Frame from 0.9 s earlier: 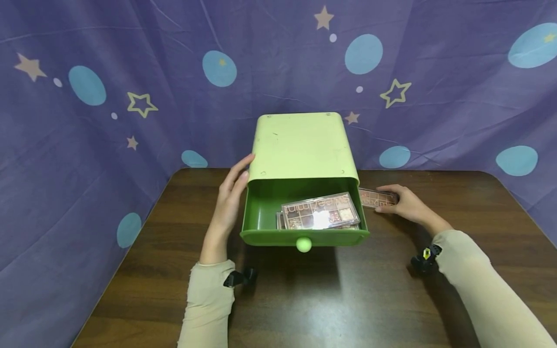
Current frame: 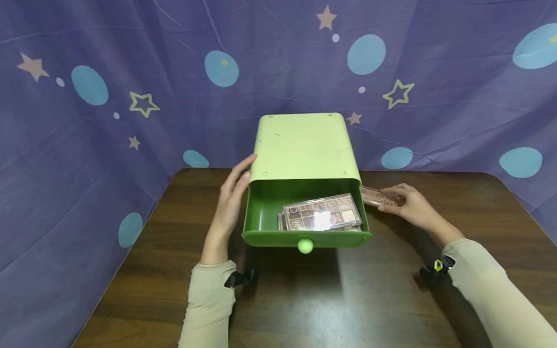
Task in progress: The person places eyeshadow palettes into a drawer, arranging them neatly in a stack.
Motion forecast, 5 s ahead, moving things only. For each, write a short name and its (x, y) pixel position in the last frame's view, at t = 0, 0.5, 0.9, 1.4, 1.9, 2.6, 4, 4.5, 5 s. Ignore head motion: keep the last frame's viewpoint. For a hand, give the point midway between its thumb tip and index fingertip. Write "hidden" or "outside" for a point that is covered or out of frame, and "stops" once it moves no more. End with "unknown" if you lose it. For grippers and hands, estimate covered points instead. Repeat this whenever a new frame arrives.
clear-cased eyeshadow palette: (381, 198) (391, 196) (396, 200) (403, 207) (391, 214) (349, 207) (319, 212) stops
right hand: (374, 199) (386, 199) (394, 205) (402, 210) (390, 219) (348, 212) (315, 216) (322, 205) (329, 219)

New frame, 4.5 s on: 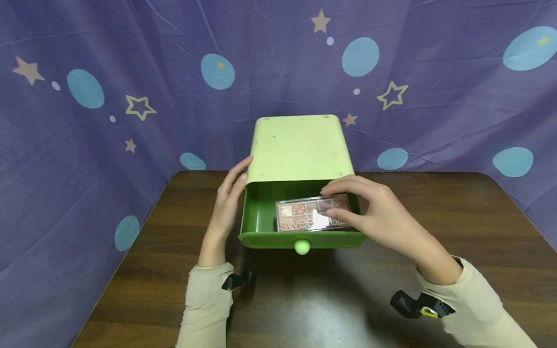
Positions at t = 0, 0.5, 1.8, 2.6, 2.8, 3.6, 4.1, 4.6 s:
green plastic drawer with round knob: (302, 224) (302, 224) (302, 225) (301, 220) (301, 219) (301, 209) (301, 202) (301, 196)
right hand: (318, 206) (325, 219) (296, 251) (296, 245) (295, 244) (294, 232) (293, 222) (294, 212)

